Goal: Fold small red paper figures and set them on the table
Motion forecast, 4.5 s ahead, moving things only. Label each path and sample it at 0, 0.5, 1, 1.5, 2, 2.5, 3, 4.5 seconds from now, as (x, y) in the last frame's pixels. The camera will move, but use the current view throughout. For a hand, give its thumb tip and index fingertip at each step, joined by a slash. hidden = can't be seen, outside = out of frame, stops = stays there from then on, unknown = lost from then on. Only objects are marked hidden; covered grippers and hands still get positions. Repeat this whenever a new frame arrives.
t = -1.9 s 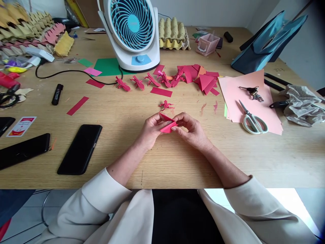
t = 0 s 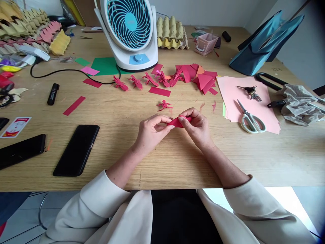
folded red paper figure: (177, 123) (175, 121) (174, 121) (171, 121) (172, 121) (172, 121) (170, 123) (174, 121)
right hand: (179, 117)/(181, 119) (177, 121)/(178, 121) (176, 122)/(177, 122) (176, 122)/(179, 123) (175, 123)/(176, 123) (175, 124)/(176, 124) (172, 126)/(176, 126) (175, 122)/(177, 122)

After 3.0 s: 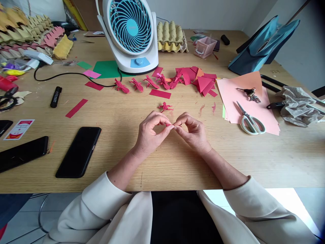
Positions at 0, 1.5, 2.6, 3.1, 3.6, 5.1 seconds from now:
folded red paper figure: (171, 125) (174, 123) (177, 120) stops
right hand: (173, 128)/(176, 128) (176, 124)/(178, 124) (176, 122)/(183, 110) (176, 123)/(181, 113) (176, 122)/(179, 118) (181, 116)/(183, 119)

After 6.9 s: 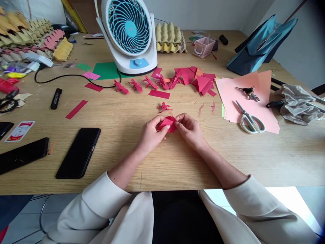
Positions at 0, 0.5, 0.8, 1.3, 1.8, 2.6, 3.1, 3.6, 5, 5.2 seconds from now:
folded red paper figure: (169, 124) (168, 124) (170, 125) (170, 127) (172, 127) (171, 128) (166, 130) (167, 134) stops
left hand: (169, 127)/(170, 123) (168, 126)/(168, 128) (167, 128)/(167, 133) (167, 130)/(167, 133) (168, 130)/(166, 135) (167, 131)/(168, 135) (167, 119)/(175, 123) (172, 125)/(175, 127) (176, 129)/(179, 131) (174, 127)/(177, 129)
right hand: (173, 122)/(176, 122) (171, 124)/(174, 126) (172, 124)/(175, 126) (177, 122)/(179, 123) (182, 114)/(182, 116) (177, 120)/(179, 123) (174, 124)/(174, 125) (171, 128)/(172, 128) (176, 123)/(177, 129) (173, 126)/(174, 125)

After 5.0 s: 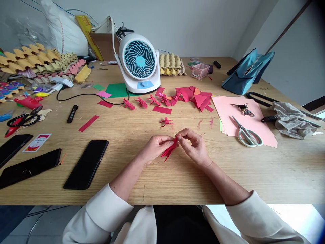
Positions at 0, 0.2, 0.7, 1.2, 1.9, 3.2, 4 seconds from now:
folded red paper figure: (171, 147) (170, 146) (169, 147) (170, 147) (172, 137) (173, 143) (173, 144)
left hand: (177, 142)/(180, 144) (176, 140)/(179, 142) (172, 141)/(175, 142) (173, 140)/(176, 142) (172, 137)/(172, 136) (174, 137)/(173, 139) (173, 139)/(172, 142)

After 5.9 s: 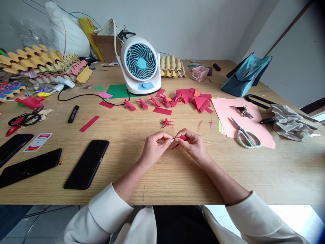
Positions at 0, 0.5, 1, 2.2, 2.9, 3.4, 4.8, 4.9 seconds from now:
folded red paper figure: (178, 140) (176, 141) (175, 132) (172, 141) (167, 139) (169, 138) (166, 142) (165, 141)
left hand: (173, 140)/(172, 142) (170, 139)/(170, 143) (171, 136)/(168, 137) (175, 138)/(171, 141) (169, 133)/(165, 137) (171, 134)/(169, 138) (166, 132)/(158, 141) (165, 131)/(157, 141)
right hand: (175, 139)/(177, 140) (178, 137)/(178, 139) (176, 136)/(175, 136) (169, 145)/(173, 151) (168, 147)/(169, 154) (168, 147)/(170, 153) (167, 154)/(174, 156) (167, 152)/(172, 156)

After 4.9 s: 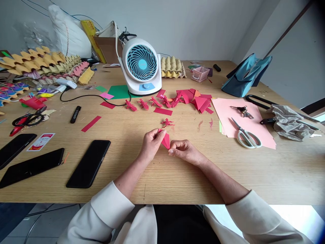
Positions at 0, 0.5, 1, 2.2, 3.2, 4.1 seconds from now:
folded red paper figure: (166, 140) (171, 136) (172, 135) (170, 137) (176, 136) (177, 152)
left hand: (166, 131)/(158, 141) (167, 130)/(165, 142) (171, 133)/(167, 141) (172, 134)/(173, 138) (168, 140)/(173, 131) (170, 149)/(173, 151)
right hand: (168, 152)/(173, 155) (170, 146)/(176, 151) (170, 144)/(176, 150) (171, 143)/(172, 145) (172, 139)/(176, 144) (182, 152)/(179, 152)

